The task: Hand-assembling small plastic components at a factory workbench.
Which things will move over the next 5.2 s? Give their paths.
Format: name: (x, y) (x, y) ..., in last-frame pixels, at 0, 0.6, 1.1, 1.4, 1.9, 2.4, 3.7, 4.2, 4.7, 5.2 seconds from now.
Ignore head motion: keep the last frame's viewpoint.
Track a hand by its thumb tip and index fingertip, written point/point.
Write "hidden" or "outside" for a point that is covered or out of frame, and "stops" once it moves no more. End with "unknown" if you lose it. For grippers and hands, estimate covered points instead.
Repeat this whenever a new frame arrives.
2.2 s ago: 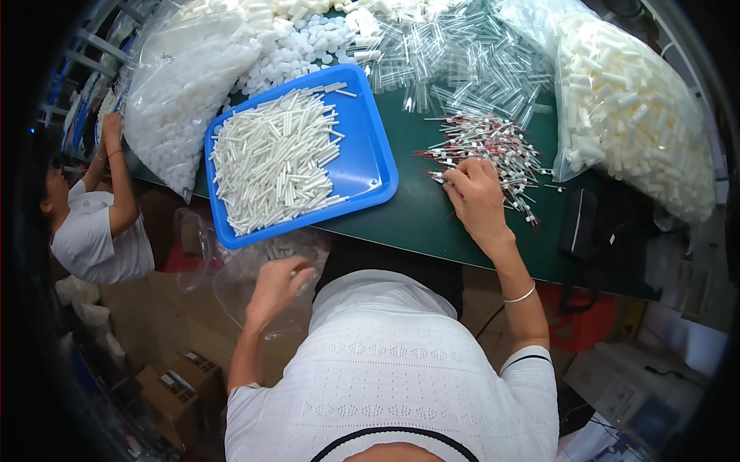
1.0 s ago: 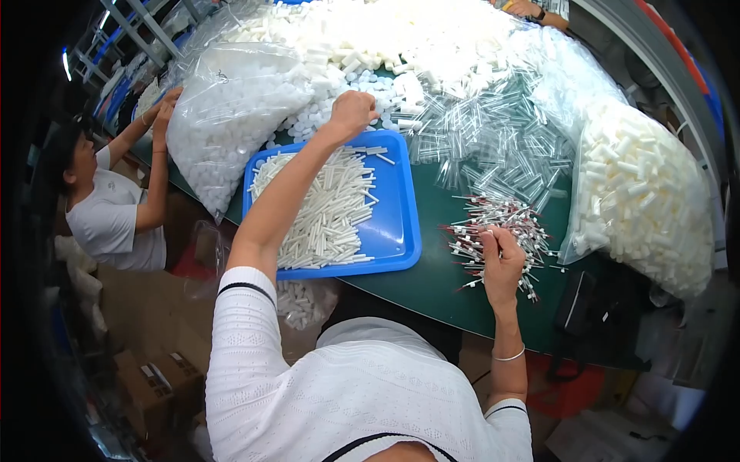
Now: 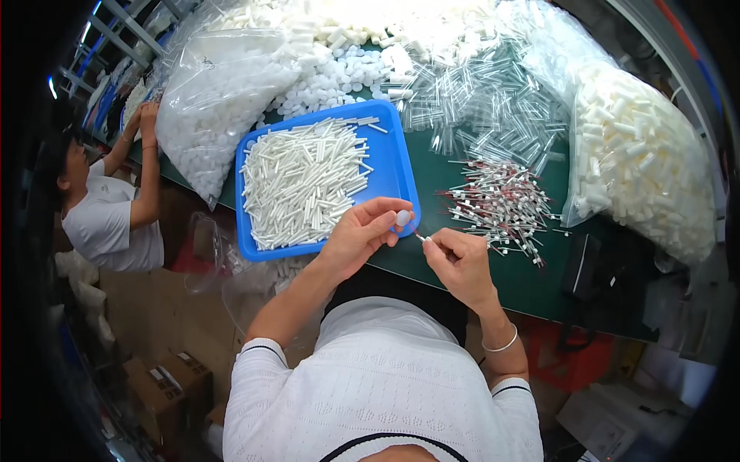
red-wired heating element: (425, 239) (425, 235) (442, 225) (452, 219) (442, 217) (430, 214) hidden hidden hidden hidden
round translucent silicone cap: (402, 217) (416, 233) (426, 234) (466, 212) (455, 213) (443, 213) (480, 206) (446, 213) (447, 214) (434, 216)
thin white sleeve: hidden hidden hidden hidden (415, 209) (411, 207) (456, 205) (420, 214) hidden hidden
white foam cylinder: hidden hidden hidden hidden hidden hidden (380, 93) (419, 214) (422, 215) (414, 210)
left hand: (392, 215)/(407, 207) (414, 239)/(418, 224) (380, 146)/(385, 141) (385, 146)/(384, 141) (410, 215)/(416, 208) (404, 213)/(405, 205) (368, 99)/(364, 89) (405, 222)/(412, 206) (400, 223)/(410, 207) (406, 216)/(407, 200)
right hand: (428, 245)/(434, 251) (419, 236)/(420, 233) (429, 239)/(416, 226) (469, 214)/(462, 201) unknown

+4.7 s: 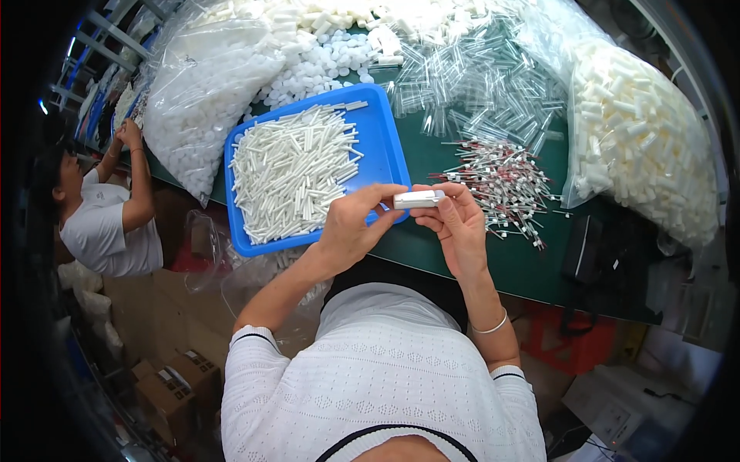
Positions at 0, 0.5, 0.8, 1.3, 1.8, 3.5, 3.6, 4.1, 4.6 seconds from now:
round translucent silicone cap: (439, 198) (427, 200) hidden hidden hidden (415, 241) (415, 236) (418, 229) hidden
white foam cylinder: (414, 200) (405, 195) (428, 185) (445, 180) (421, 220) (401, 256) (401, 254) (413, 250) hidden
clear plastic tube: hidden hidden hidden (394, 164) (401, 217) (400, 257) (401, 254) (413, 250) hidden
left hand: (391, 209)/(401, 192) (397, 202)/(397, 185) (385, 85)/(388, 77) (382, 172)/(384, 156) (398, 227)/(409, 212) (409, 237)/(405, 269) (406, 234)/(405, 271) (402, 224)/(423, 263) (302, 277)/(303, 281)
right hand: (448, 196)/(436, 188) (417, 210)/(423, 192) (437, 196)/(442, 181) (449, 196)/(452, 175) (433, 232)/(429, 211) (417, 246)/(413, 233) (416, 244)/(412, 232) (411, 268)/(427, 228) (478, 238)/(475, 226)

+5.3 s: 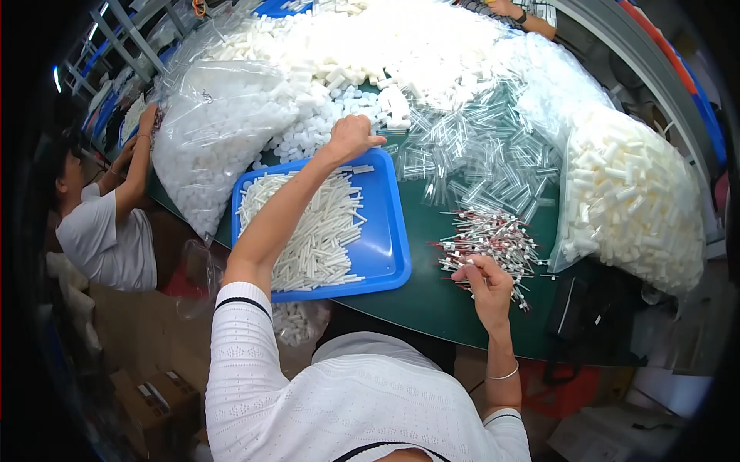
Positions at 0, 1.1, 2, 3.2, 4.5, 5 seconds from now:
red-wired heating element: (466, 264) (420, 286) (416, 283) (435, 253) (450, 249) hidden
round translucent silicone cap: hidden (396, 268) (406, 284) (455, 249) (456, 249) (442, 261)
thin white sleeve: hidden hidden hidden (395, 253) (434, 246) (419, 268)
left hand: (379, 139)/(365, 138) (386, 269)/(400, 256) (403, 295)/(406, 276) (392, 260)/(399, 248) (384, 118)/(387, 116) (396, 125)/(394, 119)
right hand: (467, 264)/(463, 259) (422, 290)/(423, 293) (409, 288)/(405, 286) (458, 256)/(450, 233) (451, 257)/(454, 238) (440, 267)/(438, 250)

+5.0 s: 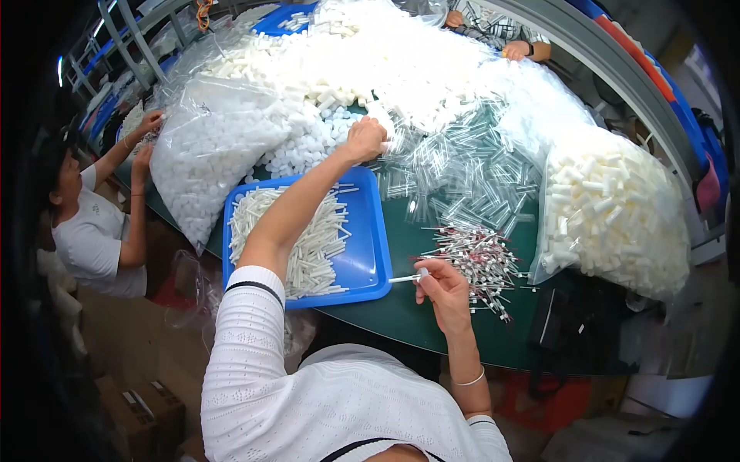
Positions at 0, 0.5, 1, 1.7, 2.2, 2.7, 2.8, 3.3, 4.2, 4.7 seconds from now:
round translucent silicone cap: (423, 274) (407, 267) (408, 282) hidden hidden (397, 324) (393, 321) (389, 321) (384, 301) (386, 313)
thin white sleeve: (401, 280) (385, 269) hidden hidden hidden hidden hidden hidden hidden hidden
white foam cylinder: hidden (382, 269) (386, 282) (468, 287) (419, 316) (387, 322) (381, 320) (371, 319) (377, 318) (381, 330)
clear plastic tube: hidden (410, 245) (410, 284) (410, 330) (394, 314) (385, 322) (380, 320) (370, 320) (377, 319) (382, 331)
left hand: (383, 144)/(382, 138) (379, 279)/(376, 264) (371, 284)/(377, 276) (405, 334)/(416, 317) (396, 326)/(409, 308) (384, 323)/(389, 321) (381, 319)/(383, 323) (380, 328)/(376, 319) (370, 298)/(381, 334) (370, 308)/(388, 335)
right hand: (422, 279)/(420, 263) (409, 267)/(400, 258) (414, 280)/(401, 273) (459, 299)/(470, 288) (425, 326)/(425, 309) (402, 331)/(403, 315) (397, 327)/(397, 317) (391, 329)/(387, 315) (390, 329)/(398, 303) (378, 340)/(393, 314)

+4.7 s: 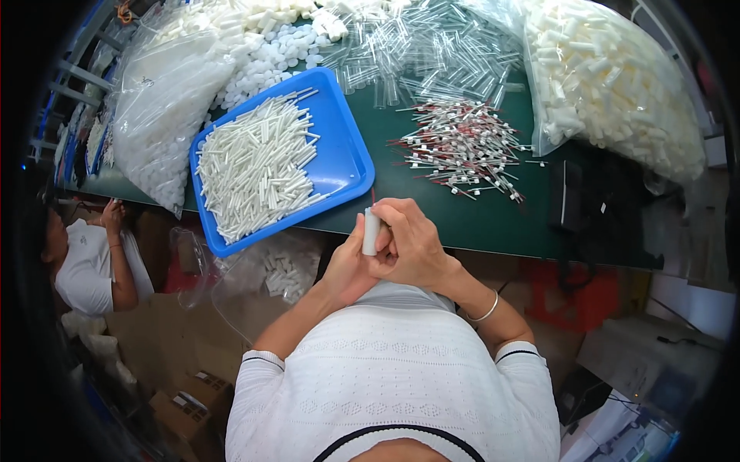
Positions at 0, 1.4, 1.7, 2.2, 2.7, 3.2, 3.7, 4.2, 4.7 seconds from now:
red-wired heating element: hidden (481, 128) (366, 170) (372, 191) (368, 194) (369, 197) (362, 203) (359, 194) (364, 181)
round translucent silicone cap: hidden hidden (310, 159) (330, 179) (335, 179) (336, 189) (336, 188) (353, 192) (367, 195)
left hand: (354, 213)/(381, 238) (284, 52)/(282, 55) (300, 163)/(311, 144) (320, 179)/(329, 173) (326, 179)/(343, 165) (323, 186)/(339, 174) (328, 192)/(337, 175) (349, 201)/(349, 181) (363, 202)/(360, 183)
right hand: (372, 247)/(377, 209) (484, 133)/(476, 127) (371, 173)/(362, 175) (378, 195)/(382, 198) (375, 199)/(379, 199) (374, 201)/(382, 202) (368, 209)/(374, 208) (363, 197)/(365, 194) (373, 195)/(363, 190)

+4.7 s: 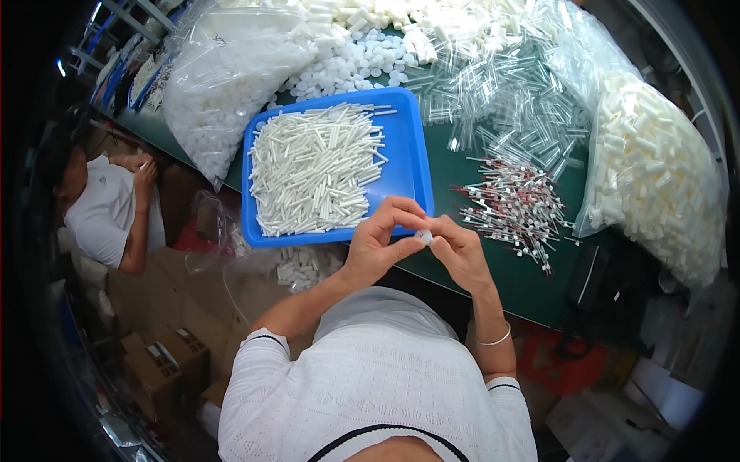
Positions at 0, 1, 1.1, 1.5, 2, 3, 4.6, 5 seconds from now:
red-wired heating element: (429, 225) (449, 205) (449, 209) (436, 217) (452, 235) (450, 236) (460, 223) (470, 229)
round translucent silicone cap: (424, 237) (463, 208) (464, 209) (444, 216) (437, 232) (434, 233) (468, 223) (478, 227)
thin white sleeve: hidden (422, 201) (427, 207) (427, 215) hidden hidden (442, 221) (452, 227)
left hand: (421, 244)/(424, 225) (419, 208)/(423, 198) (421, 212)/(426, 203) (420, 217)/(425, 209) (424, 236)/(427, 228) (419, 240)/(422, 233) (398, 51)/(405, 50) (381, 67)/(383, 60)
right hand: (429, 237)/(420, 228) (458, 219)/(465, 194) (461, 220)/(464, 198) (443, 224)/(447, 212) (430, 245)/(438, 226) (424, 242)/(442, 232) (468, 228)/(466, 212) (476, 231)/(472, 217)

